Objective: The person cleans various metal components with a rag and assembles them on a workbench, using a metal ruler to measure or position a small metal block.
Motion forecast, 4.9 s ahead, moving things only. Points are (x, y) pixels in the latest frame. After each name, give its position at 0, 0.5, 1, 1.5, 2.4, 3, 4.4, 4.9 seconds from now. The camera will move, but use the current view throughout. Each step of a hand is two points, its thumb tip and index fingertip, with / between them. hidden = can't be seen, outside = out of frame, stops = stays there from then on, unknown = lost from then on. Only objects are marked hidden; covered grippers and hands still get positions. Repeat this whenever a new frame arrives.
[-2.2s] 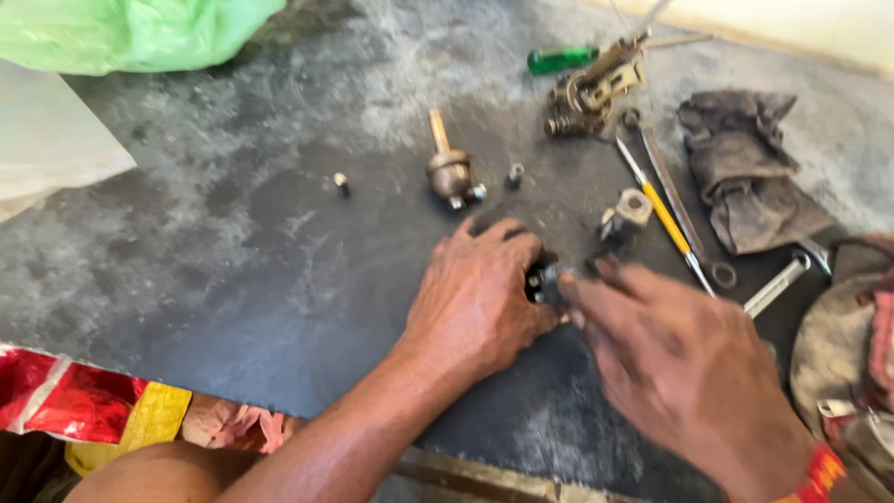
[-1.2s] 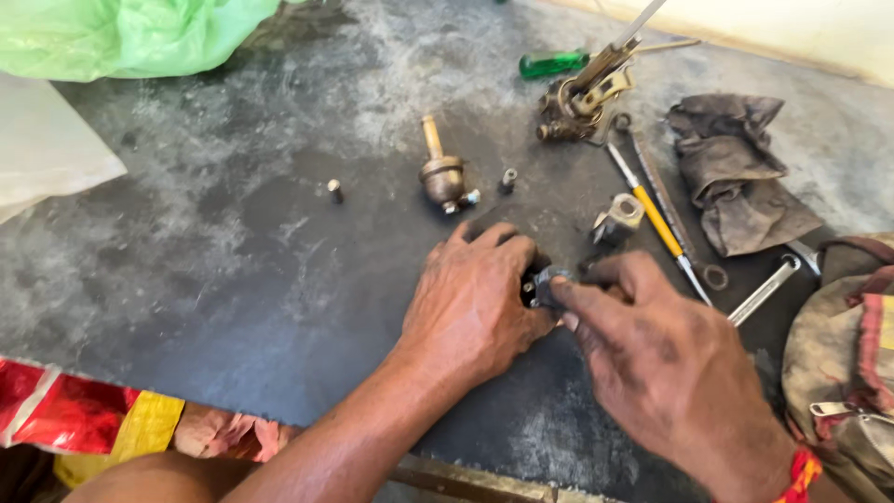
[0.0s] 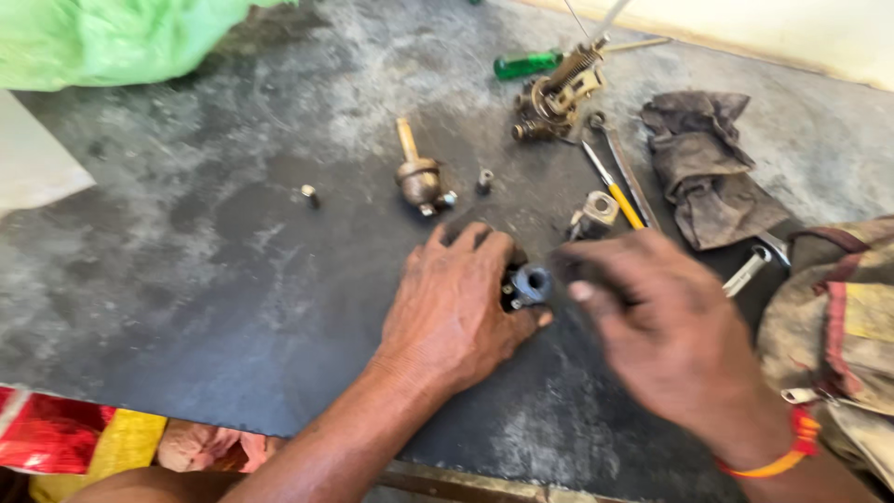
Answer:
flat steel blade (metal ruler): (608, 279) (681, 272) (665, 336) (655, 375) (619, 347) (603, 375) (595, 369) (686, 251)
folded rust-brown sandpaper strip: hidden (590, 288) (551, 250) stops
left hand: (543, 319)/(514, 259) (537, 317)/(528, 260) (541, 324)/(522, 253) (526, 311)/(529, 259) (532, 312)/(523, 258) (525, 308)/(520, 258) (531, 310)/(517, 267) (536, 318)/(520, 258)
right hand: (578, 294)/(575, 252) (665, 254)/(631, 250) (601, 325)/(604, 299) (582, 342)/(591, 330) (574, 320)/(574, 312) (566, 328)/(563, 312) (569, 315)/(570, 306) (647, 281)/(635, 245)

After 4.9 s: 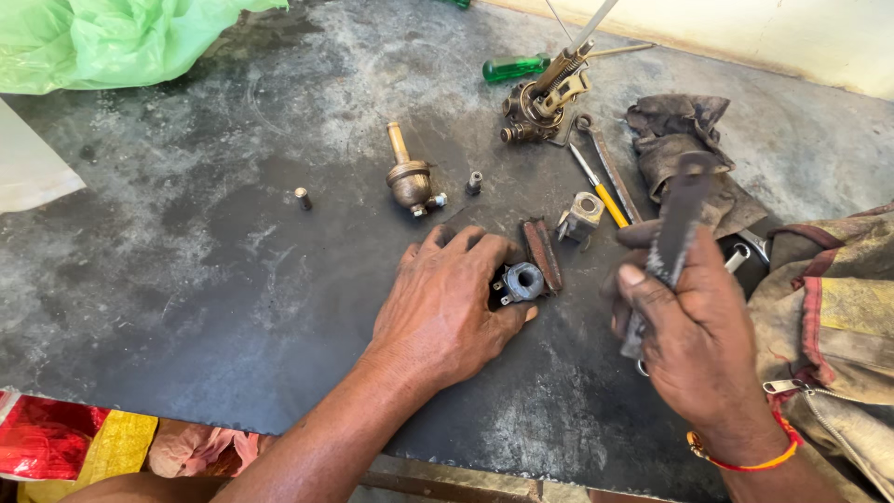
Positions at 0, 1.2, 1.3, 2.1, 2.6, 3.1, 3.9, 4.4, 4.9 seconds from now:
flat steel blade (metal ruler): (668, 251) (640, 228) (670, 213) (617, 209) (620, 221) (630, 217) (618, 221) (612, 219) (632, 217)
left hand: (525, 318)/(509, 260) (527, 325)/(517, 262) (528, 328)/(517, 264) (534, 324)/(517, 263) (530, 321)/(514, 261) (532, 323)/(513, 260) (531, 322)/(509, 264) (529, 321)/(508, 263) (524, 326)/(528, 260)
right hand: (631, 281)/(619, 246) (588, 288)/(586, 277) (597, 264)/(597, 250) (564, 255)/(566, 220) (563, 256)/(565, 240) (566, 262)/(571, 246) (564, 259)/(568, 250) (558, 260)/(560, 251) (575, 254)/(579, 246)

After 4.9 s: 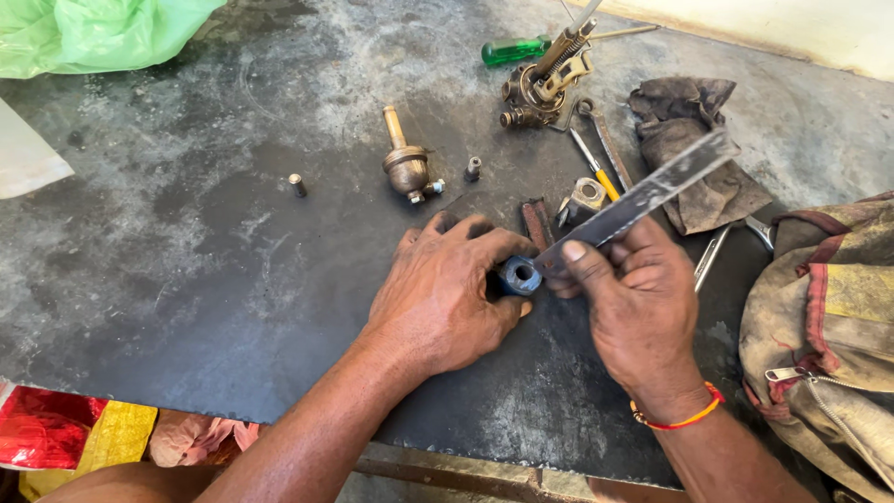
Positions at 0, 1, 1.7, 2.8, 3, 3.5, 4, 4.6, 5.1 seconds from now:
right hand: (574, 241)/(578, 233) (563, 254)/(574, 241) (562, 254)/(571, 239) (560, 255)/(571, 247) (560, 254)/(568, 243) (570, 249)/(577, 241) (562, 254)/(573, 247) (560, 255)/(568, 238) (557, 261)/(562, 252)

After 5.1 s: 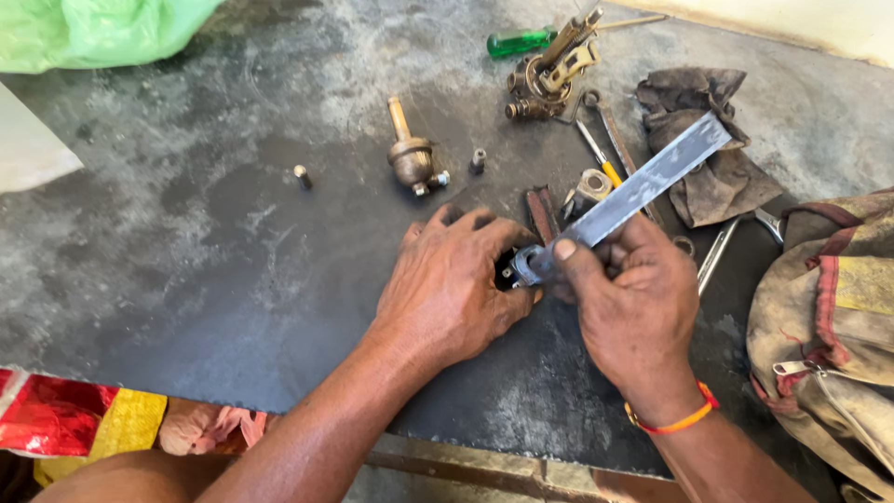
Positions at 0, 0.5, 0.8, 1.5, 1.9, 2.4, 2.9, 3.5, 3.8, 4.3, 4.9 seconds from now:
flat steel blade (metal ruler): (630, 194) (633, 194) (620, 211) (623, 213) (623, 200) (619, 195) (652, 191) (655, 196) (652, 199) (649, 187) (678, 190)
left hand: (527, 301)/(522, 245) (530, 299)/(520, 245) (528, 300)/(521, 241) (529, 298)/(520, 239) (526, 297)/(519, 241) (526, 298)/(518, 241) (526, 300)/(522, 242) (533, 302)/(516, 249) (536, 308)/(521, 244) (543, 304)/(514, 247) (541, 314)/(518, 239)
right hand: (561, 254)/(567, 245) (559, 247)/(566, 237) (557, 254)/(564, 239) (559, 255)/(567, 230) (559, 248)/(567, 235) (555, 250)/(562, 238) (569, 242)/(580, 228) (593, 234)/(606, 218) (598, 230)/(604, 221) (583, 236)/(582, 228) (607, 226)/(609, 221)

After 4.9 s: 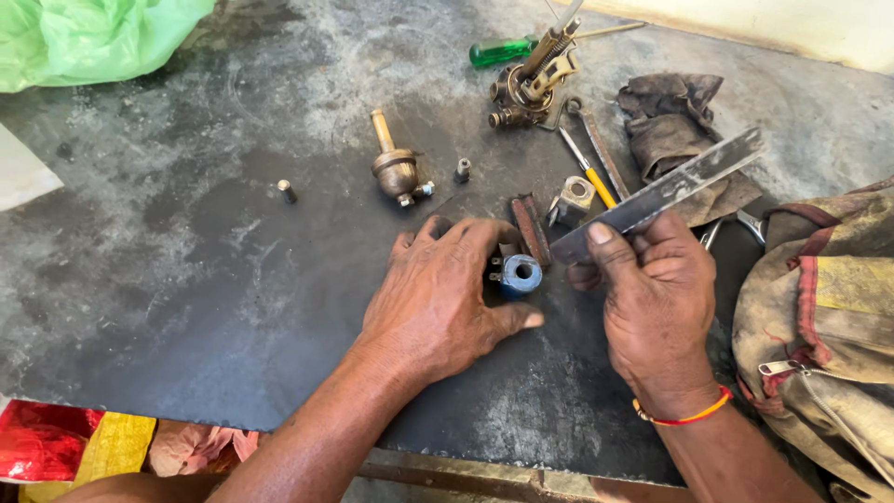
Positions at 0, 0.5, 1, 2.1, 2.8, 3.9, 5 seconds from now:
flat steel blade (metal ruler): (657, 196) (639, 200) (633, 194) (622, 190) (628, 192) (610, 207) (629, 194)
left hand: (528, 320)/(503, 247) (526, 316)/(515, 249) (523, 313)/(512, 207) (525, 310)/(501, 262) (528, 307)/(500, 259) (528, 299)/(497, 255) (527, 301)/(486, 259)
right hand: (590, 233)/(592, 227) (585, 234)/(580, 223) (578, 231)/(572, 220) (558, 236)/(558, 228) (564, 237)/(564, 233) (556, 244)/(559, 229) (553, 249)/(562, 244)

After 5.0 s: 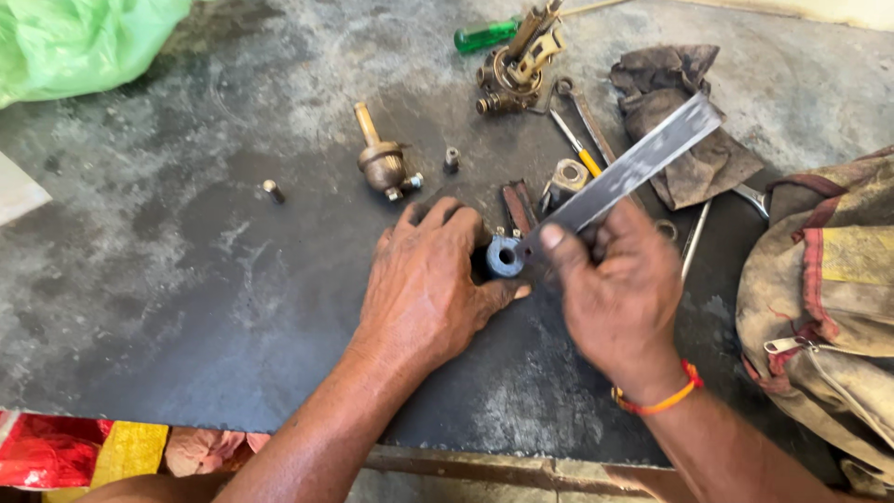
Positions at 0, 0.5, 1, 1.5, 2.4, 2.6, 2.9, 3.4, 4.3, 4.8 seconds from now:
flat steel blade (metal ruler): (619, 179) (612, 179) (607, 191) (647, 181) (627, 176) (619, 171) (613, 180) (584, 207) (611, 164) (606, 158)
left hand: (520, 295)/(476, 254) (515, 299)/(474, 256) (518, 301)/(479, 250) (515, 299)/(485, 248) (517, 289)/(478, 246) (516, 290)/(476, 250) (515, 289)/(474, 249) (508, 286)/(487, 238) (515, 295)/(506, 228) (513, 291)/(509, 233)
right hand: (544, 240)/(553, 234) (536, 240)/(542, 230) (544, 236)/(549, 230) (566, 222)/(570, 214) (551, 224)/(553, 212) (547, 232)/(552, 222) (543, 226)/(550, 217) (530, 237)/(533, 221) (549, 221)/(548, 204) (547, 212)/(549, 191)

